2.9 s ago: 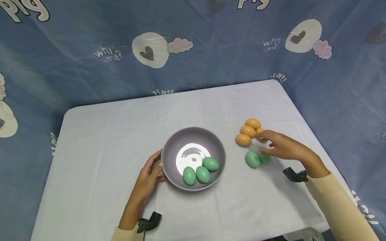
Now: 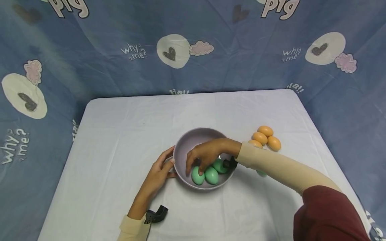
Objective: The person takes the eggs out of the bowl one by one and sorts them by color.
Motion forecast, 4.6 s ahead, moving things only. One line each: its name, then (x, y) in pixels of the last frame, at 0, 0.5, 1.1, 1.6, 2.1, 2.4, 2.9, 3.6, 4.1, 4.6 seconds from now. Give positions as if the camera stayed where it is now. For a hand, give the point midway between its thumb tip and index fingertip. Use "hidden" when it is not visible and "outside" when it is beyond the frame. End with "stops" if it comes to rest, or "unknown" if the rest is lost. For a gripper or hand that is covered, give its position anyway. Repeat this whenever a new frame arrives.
green egg: (198, 175) (198, 176) (199, 176) (200, 175) (214, 150) (247, 141) (287, 146) (298, 155) (295, 160) (293, 160)
right hand: (189, 175) (190, 176) (192, 178) (192, 177) (208, 152) (240, 142) (279, 145) (290, 153) (287, 156) (283, 157)

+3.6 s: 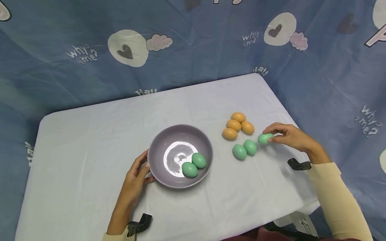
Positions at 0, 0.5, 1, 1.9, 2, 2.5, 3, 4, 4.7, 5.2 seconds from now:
right hand: (260, 137) (258, 140) (255, 142) (255, 127) (251, 126) (221, 130) (202, 129) (173, 157) (175, 170) (177, 173)

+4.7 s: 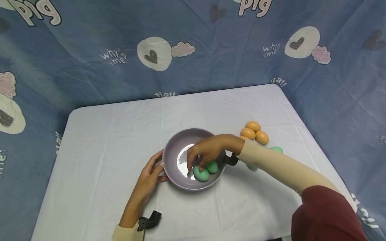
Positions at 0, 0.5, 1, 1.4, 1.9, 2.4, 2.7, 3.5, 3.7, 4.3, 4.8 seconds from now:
green egg: (201, 173) (201, 174) (201, 174) (201, 175) (200, 176) (200, 176) (199, 172) (223, 150) (240, 147) (277, 145) (288, 146)
right hand: (190, 171) (191, 174) (192, 177) (193, 179) (192, 179) (192, 179) (191, 176) (217, 151) (234, 147) (271, 143) (281, 143)

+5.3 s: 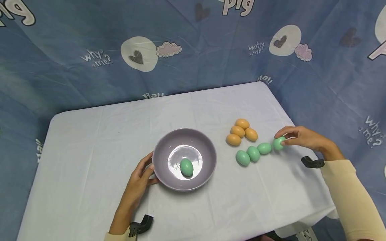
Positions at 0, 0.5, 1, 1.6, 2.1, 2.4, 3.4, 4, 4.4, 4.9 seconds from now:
green egg: (186, 167) (186, 167) (186, 167) (186, 167) (186, 167) (186, 167) (186, 167) (186, 167) (186, 167) (162, 166)
right hand: (271, 140) (268, 145) (267, 144) (267, 143) (267, 136) (260, 133) (214, 140) (187, 149) (177, 152) (172, 156)

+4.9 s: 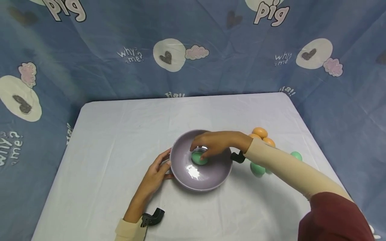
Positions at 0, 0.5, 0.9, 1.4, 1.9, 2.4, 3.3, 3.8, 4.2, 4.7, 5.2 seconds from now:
green egg: (200, 158) (199, 157) (198, 157) (197, 157) (199, 154) (207, 148) (253, 140) (288, 142) (301, 145) (313, 153) (310, 158)
right hand: (191, 155) (189, 157) (188, 160) (188, 161) (190, 157) (199, 151) (245, 141) (277, 140) (291, 143) (301, 149) (298, 153)

